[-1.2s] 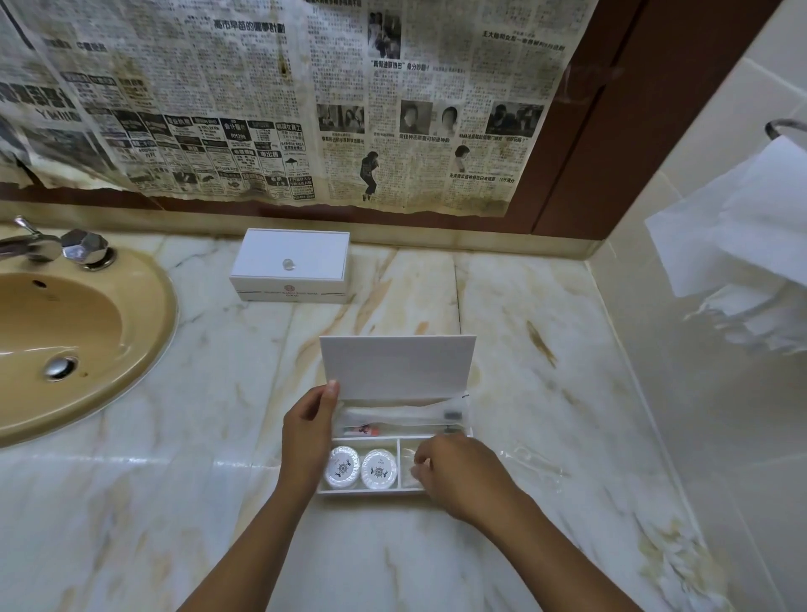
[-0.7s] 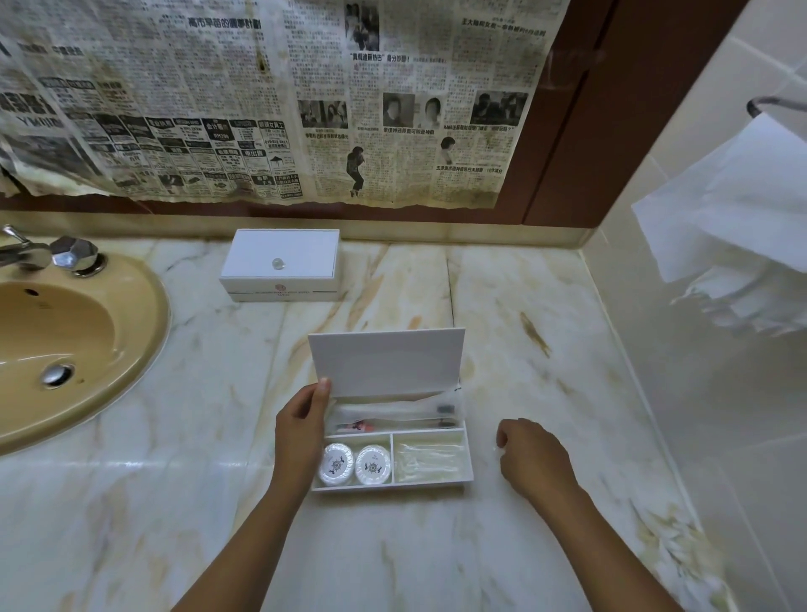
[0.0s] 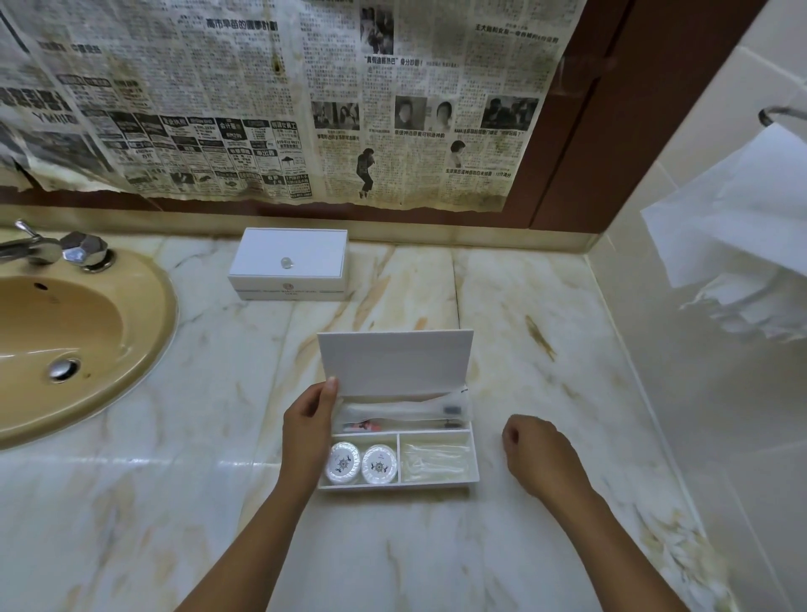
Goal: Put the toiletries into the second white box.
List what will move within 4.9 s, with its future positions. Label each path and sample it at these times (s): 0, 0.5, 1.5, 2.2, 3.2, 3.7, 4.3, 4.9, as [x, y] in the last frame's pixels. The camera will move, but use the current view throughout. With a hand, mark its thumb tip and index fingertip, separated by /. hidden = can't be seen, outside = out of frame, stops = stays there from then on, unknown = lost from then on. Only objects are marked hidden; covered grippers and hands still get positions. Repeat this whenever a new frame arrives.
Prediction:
small clear plastic toiletry packet: [508, 444] [416, 459] [436, 460] [436, 460] hidden hidden hidden hidden
small clear plastic toiletry packet: [540, 456] [540, 456] hidden [513, 431] [431, 464] [431, 464] hidden hidden
left hand: [330, 379]/[346, 390] [329, 378]/[346, 391] [330, 377]/[347, 390] [330, 379]/[347, 390] [326, 379]/[343, 391] [317, 380]/[338, 407] [313, 383]/[336, 400] [341, 408]/[343, 399]
right hand: [520, 436]/[513, 447] [434, 457]/[421, 469] [518, 439]/[517, 415] [513, 428]/[508, 429] [403, 383]/[398, 386] [415, 349]/[407, 363] [410, 464]/[392, 456] [418, 406]/[458, 368]

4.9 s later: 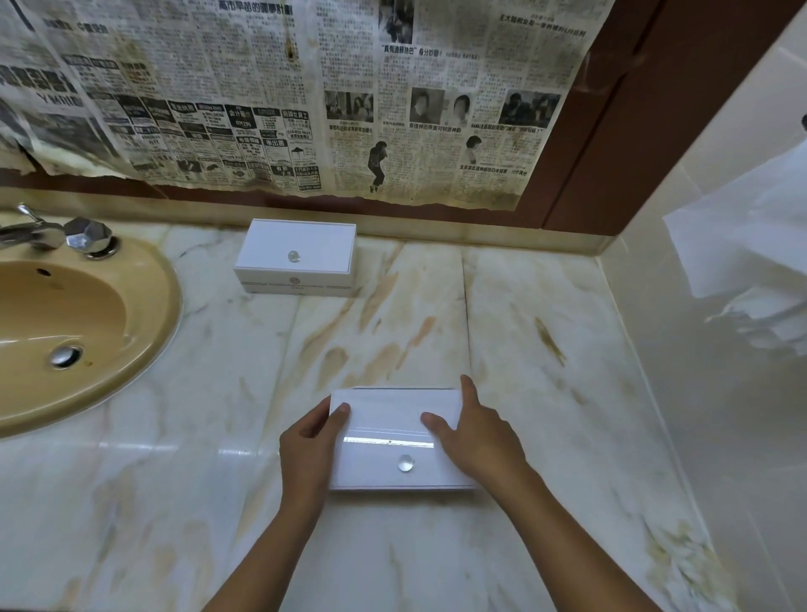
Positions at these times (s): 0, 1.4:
white hinged toiletry box: [398, 439] [444, 267]
left hand: [346, 408]/[349, 399] [398, 237]/[394, 239]
right hand: [425, 409]/[466, 371] [464, 243]/[500, 239]

